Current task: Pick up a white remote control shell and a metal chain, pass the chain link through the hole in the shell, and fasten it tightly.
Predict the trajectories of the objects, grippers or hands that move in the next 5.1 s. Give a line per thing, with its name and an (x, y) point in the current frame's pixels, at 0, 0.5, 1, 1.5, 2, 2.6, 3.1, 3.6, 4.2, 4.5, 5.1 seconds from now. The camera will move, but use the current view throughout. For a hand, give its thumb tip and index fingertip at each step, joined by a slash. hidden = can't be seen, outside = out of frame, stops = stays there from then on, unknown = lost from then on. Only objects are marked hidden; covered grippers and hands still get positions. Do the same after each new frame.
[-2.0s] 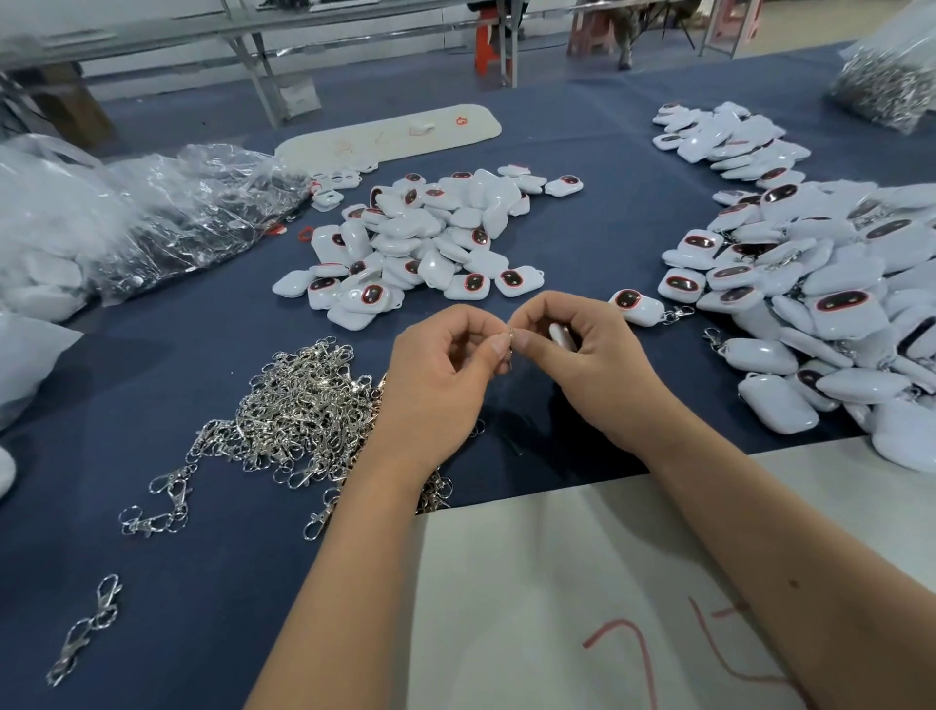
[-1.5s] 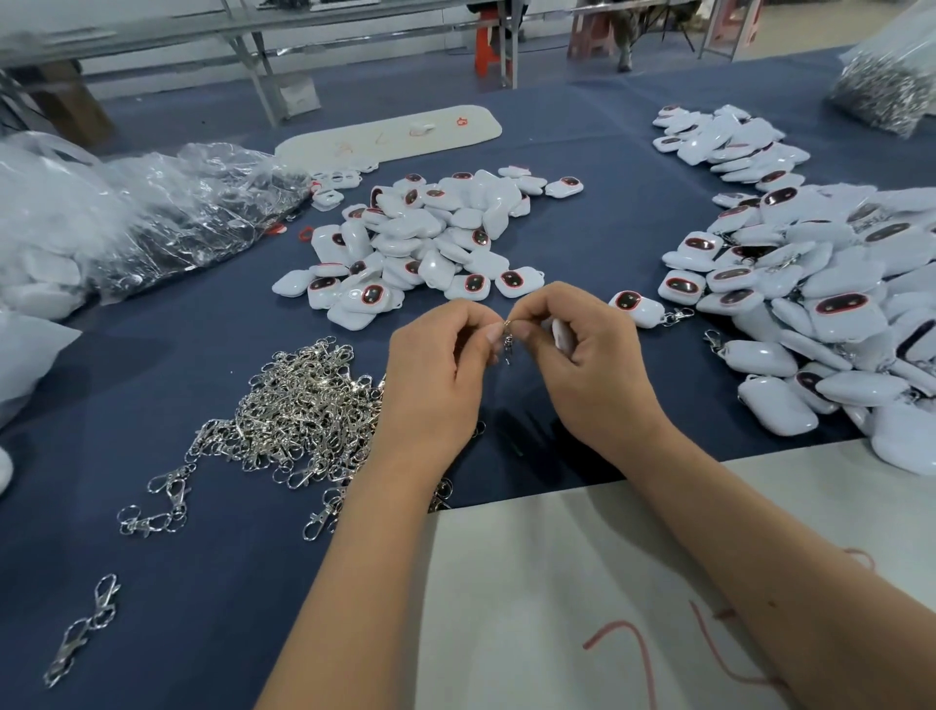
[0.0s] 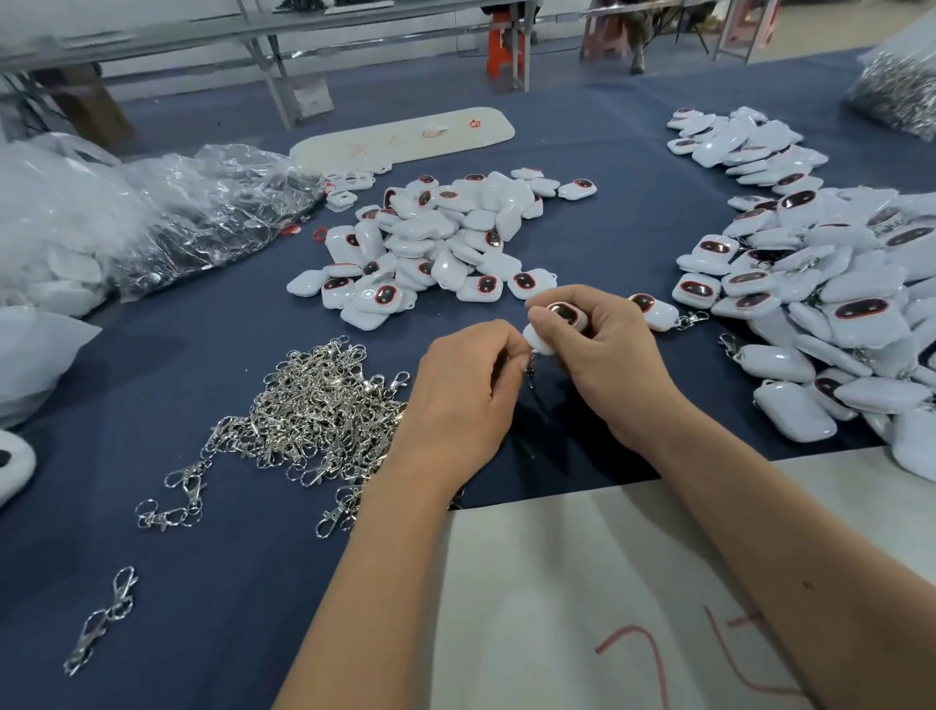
white remote shell with red-rimmed panel: (554, 325) (558, 331) (551, 322) (542, 323) (540, 313) (549, 314) (541, 314) stops
small metal clasp chain: (529, 367) (535, 370) (531, 348) (502, 352) (510, 338) (517, 335) (510, 346) (510, 335) (506, 333) (507, 342) (503, 332)
left hand: (517, 356)/(519, 369) (502, 355)/(513, 366) (516, 329)/(526, 319) (480, 344)/(500, 346) (502, 329)/(497, 323) (502, 339)/(509, 332) (498, 335)/(494, 327) (491, 336)/(504, 333) (486, 330)/(496, 337) (491, 327)/(499, 328) (484, 329)/(493, 334)
right hand: (533, 308)/(530, 318) (542, 320)/(541, 331) (551, 291)/(541, 315) (522, 333)/(530, 322) (530, 316)/(521, 314) (534, 319)/(529, 311) (528, 318)/(521, 306) (528, 320)/(525, 313) (529, 315)/(518, 303) stops

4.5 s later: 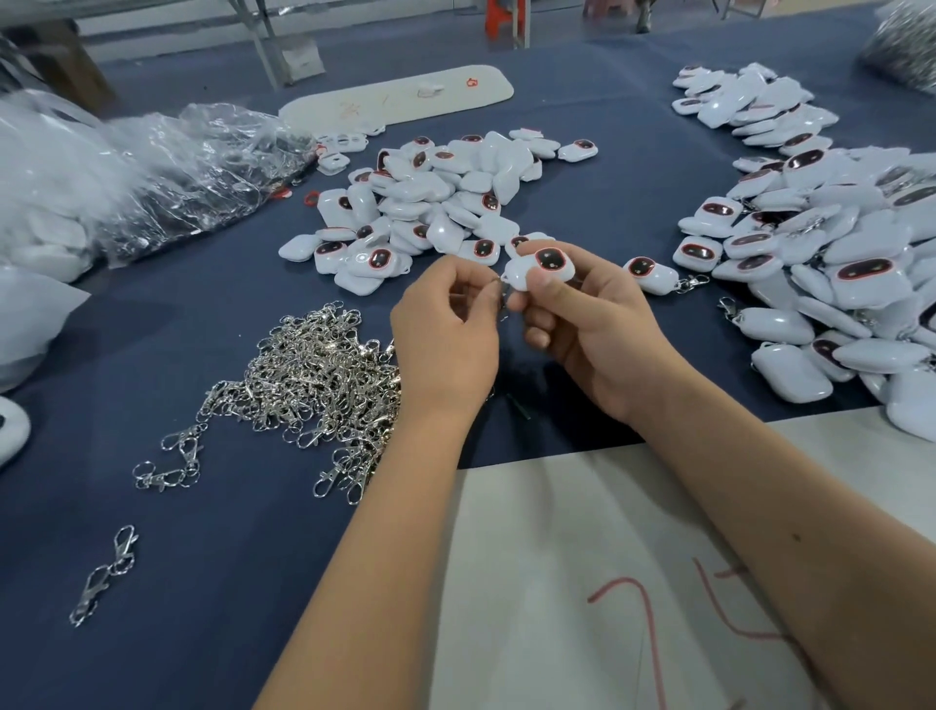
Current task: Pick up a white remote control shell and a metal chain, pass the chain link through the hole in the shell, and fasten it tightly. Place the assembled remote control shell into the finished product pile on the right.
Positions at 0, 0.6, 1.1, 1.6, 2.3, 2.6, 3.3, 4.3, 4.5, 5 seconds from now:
white remote shell with red-rimmed panel: (538, 268) (536, 269) (589, 256) (642, 254) stops
white remote shell with red-rimmed panel: (528, 243) (528, 243) (528, 243) (528, 243) (525, 253) (514, 293) (556, 314) (565, 310) (564, 311) (579, 296)
white remote shell with metal clasp: (651, 275) (651, 275) (651, 275) (737, 273) (721, 275) stops
small metal clasp chain: (503, 300) (499, 289) (546, 275) (594, 260) stops
small metal clasp chain: hidden hidden (484, 395) (484, 395) (485, 394) (488, 342) (494, 304) (506, 311) (511, 317) (521, 309)
left hand: (487, 288)/(495, 289) (480, 291)/(490, 295) (469, 303)/(465, 285) (471, 308)/(467, 303) (493, 410)/(488, 386) (489, 346)/(476, 343) (491, 319)/(485, 300) (494, 313)/(500, 314) (495, 309)/(501, 310) (505, 298)/(513, 298)
right hand: (528, 277)/(513, 261) (526, 275)/(518, 261) (563, 267)/(576, 252) (637, 280)/(665, 233) (498, 292)/(507, 265) (496, 279)/(517, 300) (511, 314)/(500, 313) (519, 303)/(508, 292) (522, 302)/(513, 300) (527, 289)/(519, 290)

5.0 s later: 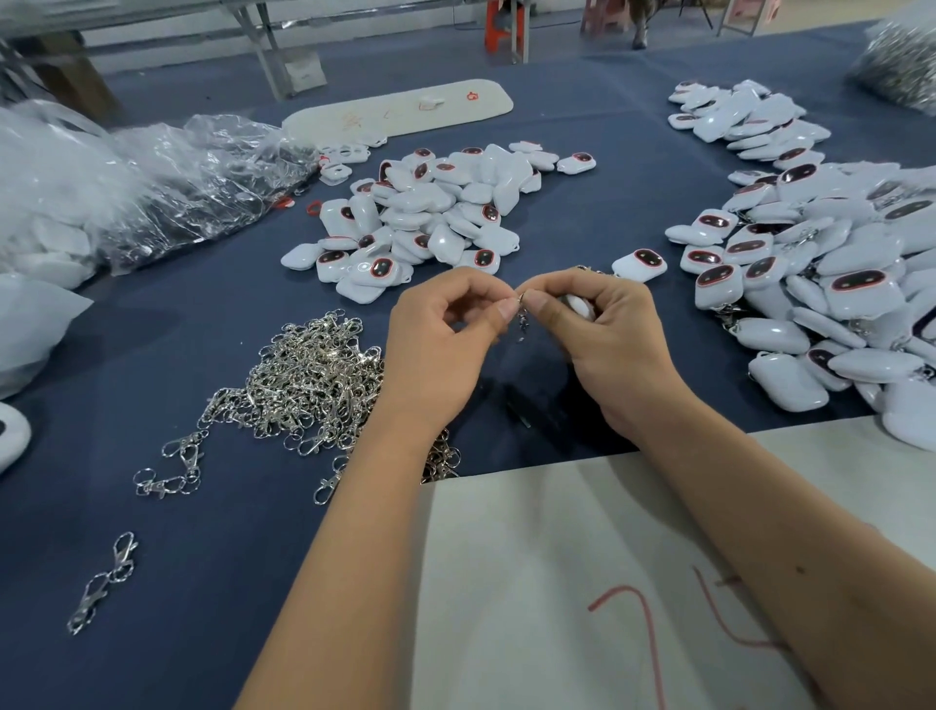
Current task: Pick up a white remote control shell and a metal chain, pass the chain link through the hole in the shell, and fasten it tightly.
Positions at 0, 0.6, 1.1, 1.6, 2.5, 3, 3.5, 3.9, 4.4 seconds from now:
white remote shell with red-rimmed panel: (579, 306) (581, 305) (564, 320) (576, 314) (579, 296) (574, 301) (570, 297) (556, 294) (551, 288)
small metal clasp chain: (522, 318) (527, 320) (512, 331) (514, 322) (541, 346) (540, 345) (533, 328) (533, 315) (511, 316)
left hand: (506, 308)/(514, 307) (506, 307)/(516, 309) (496, 314)/(503, 320) (496, 302)/(503, 315) (519, 328)/(527, 336) (519, 323)/(526, 334) (516, 310)/(524, 322) (519, 309)/(525, 301) (497, 305)/(503, 301)
right hand: (528, 299)/(520, 300) (531, 297)/(524, 298) (524, 315)/(515, 314) (523, 307)/(517, 306) (554, 272)/(564, 290) (555, 280)/(563, 297) (558, 266)/(566, 294) (554, 268)/(557, 289) (532, 287)/(528, 279)

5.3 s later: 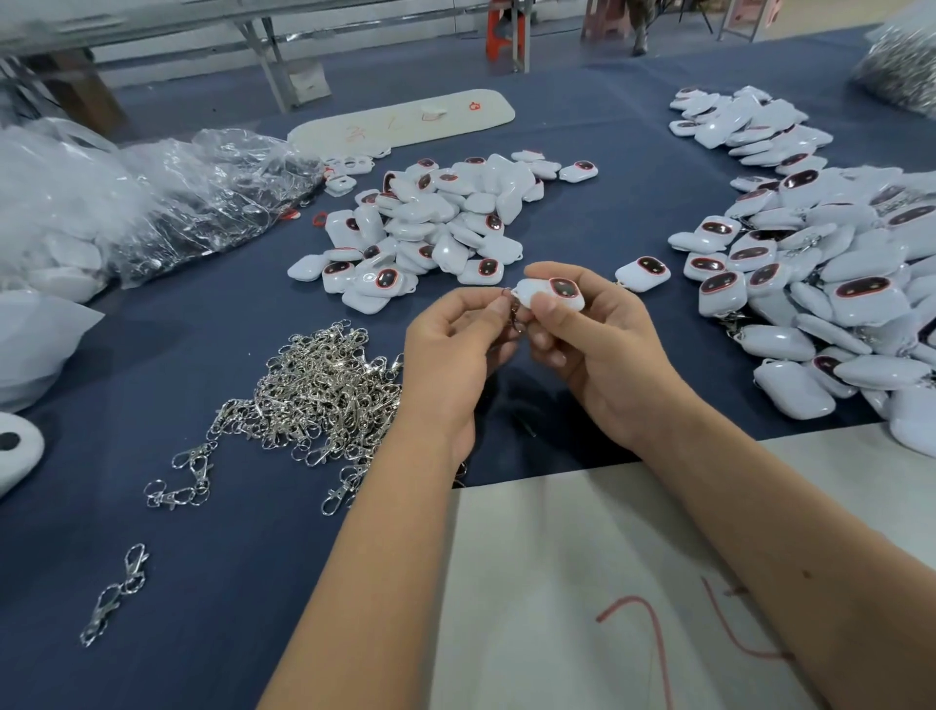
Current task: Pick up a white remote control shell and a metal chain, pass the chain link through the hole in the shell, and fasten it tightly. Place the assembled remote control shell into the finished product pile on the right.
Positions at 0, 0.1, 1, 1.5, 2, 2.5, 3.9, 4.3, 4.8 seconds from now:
white remote shell with red-rimmed panel: (548, 294) (542, 293) (548, 296) (541, 299) (543, 298) (540, 297) (551, 302) (633, 284) (680, 288)
small metal clasp chain: (516, 318) (508, 314) (512, 330) (500, 304) (508, 307) (501, 293) (498, 297) hidden hidden
left hand: (505, 306)/(515, 302) (496, 303)/(508, 304) (500, 315)/(509, 316) (482, 310)/(492, 319) (494, 315)/(504, 311) (497, 310)/(506, 303) (489, 310)/(492, 291) (523, 334)/(523, 315) (485, 321)/(492, 313)
right hand: (531, 303)/(524, 280) (527, 316)/(518, 282) (531, 312)/(524, 286) (527, 319)/(518, 291) (533, 323)/(522, 284) (529, 327)/(521, 282) (535, 327)/(537, 300) (596, 304)/(621, 263) (601, 313)/(600, 258)

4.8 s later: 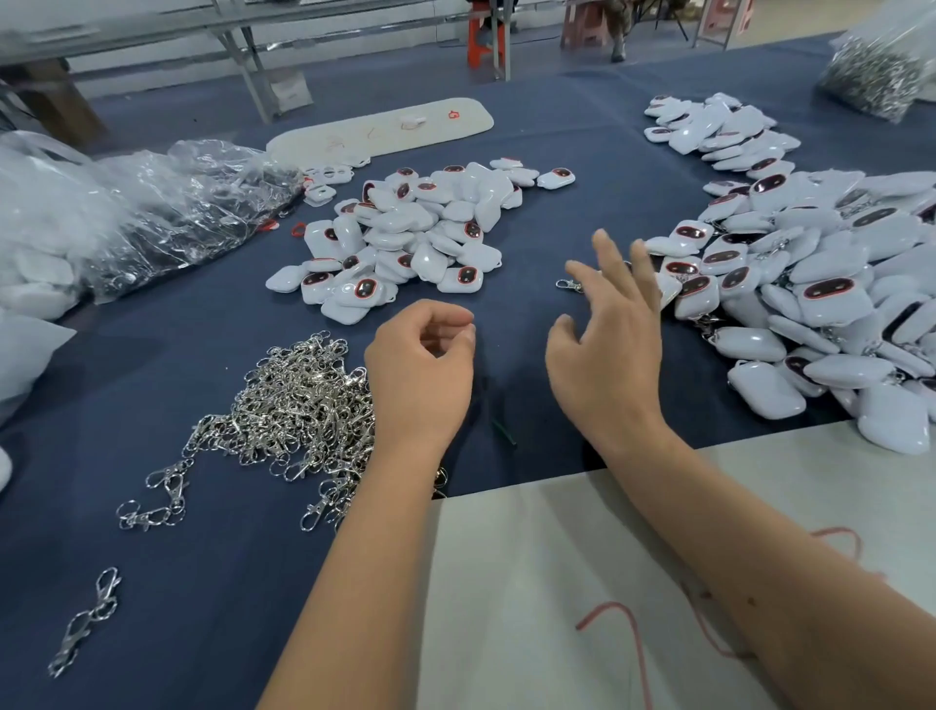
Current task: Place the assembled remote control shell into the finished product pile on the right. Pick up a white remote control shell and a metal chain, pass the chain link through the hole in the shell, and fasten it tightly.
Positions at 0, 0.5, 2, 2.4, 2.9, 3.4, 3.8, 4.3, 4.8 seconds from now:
white remote shell with red-rimmed panel: (459, 278) (455, 278) (534, 341) (539, 333) (549, 329) (561, 321) (550, 337) (552, 333) (554, 327)
small metal clasp chain: hidden hidden (456, 354) (474, 334) (488, 312) (494, 310) (500, 340) (503, 344) (500, 335)
small metal clasp chain: hidden hidden (488, 365) (470, 375) (470, 375) (470, 375) hidden hidden hidden
left hand: (464, 330)/(470, 322) (401, 365)/(381, 350) (453, 334)/(443, 321) (460, 310)/(463, 302) (471, 319)/(479, 312) (466, 320)/(472, 318) (493, 334)/(497, 337) (488, 329)/(491, 339) (480, 321)/(494, 325)
right hand: (578, 319)/(576, 265) (447, 323)/(447, 279) (493, 347)/(496, 339) (503, 333)/(481, 324) (503, 316)/(500, 330) (518, 308)/(516, 311) (510, 333)/(500, 319) (505, 327)/(498, 321) (506, 322)/(501, 331)

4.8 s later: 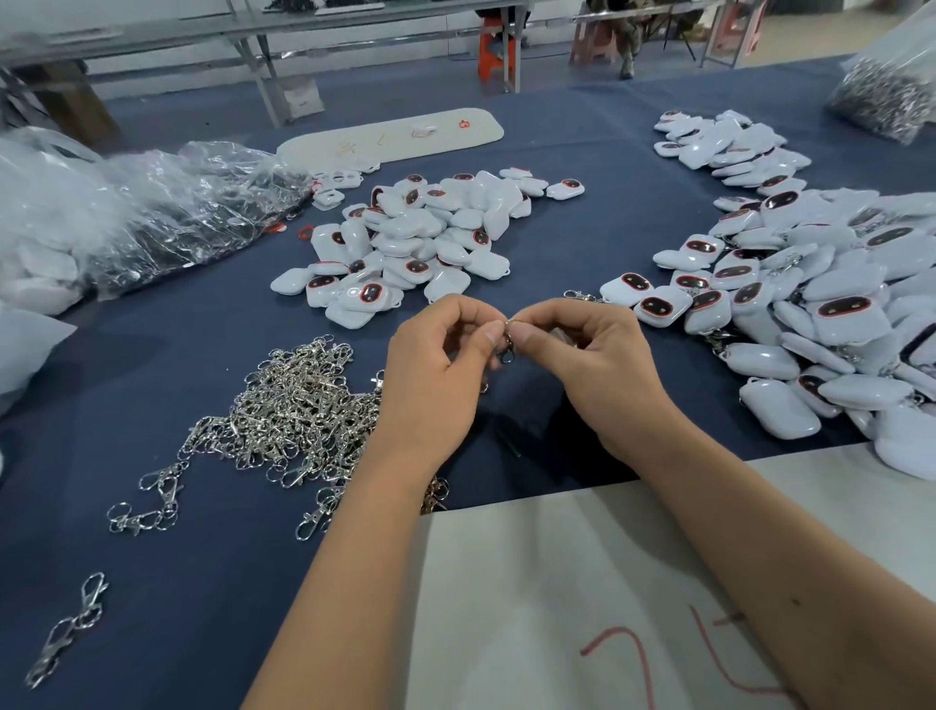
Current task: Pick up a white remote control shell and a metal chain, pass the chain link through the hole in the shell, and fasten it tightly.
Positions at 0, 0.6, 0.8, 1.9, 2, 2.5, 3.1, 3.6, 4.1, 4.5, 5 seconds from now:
white remote shell with red-rimmed panel: (565, 337) (566, 341) (558, 348) (563, 347) (563, 345) (548, 308) (563, 324) (562, 327) (560, 325) (556, 333) (550, 322)
small metal clasp chain: (507, 344) (511, 352) (498, 359) (503, 349) (498, 350) (522, 354) (530, 365) (533, 366) (531, 361) (526, 374) (529, 346)
left hand: (487, 328)/(502, 333) (489, 335)/(504, 338) (480, 341)/(497, 349) (489, 333)/(497, 342) (484, 331)/(494, 341) (505, 346)/(512, 354) (515, 356)/(522, 359) (517, 361)/(524, 364) (515, 355)/(521, 362) (507, 357)/(515, 362) (524, 342)/(525, 334)
right hand: (514, 330)/(508, 339) (510, 333)/(504, 342) (504, 341)/(503, 356) (510, 336)/(508, 339) (507, 333)/(506, 336) (546, 304)/(539, 291) (556, 301)/(542, 304) (557, 309)/(538, 302) (559, 308)/(531, 300) (552, 319)/(527, 323) (555, 292)/(532, 310)

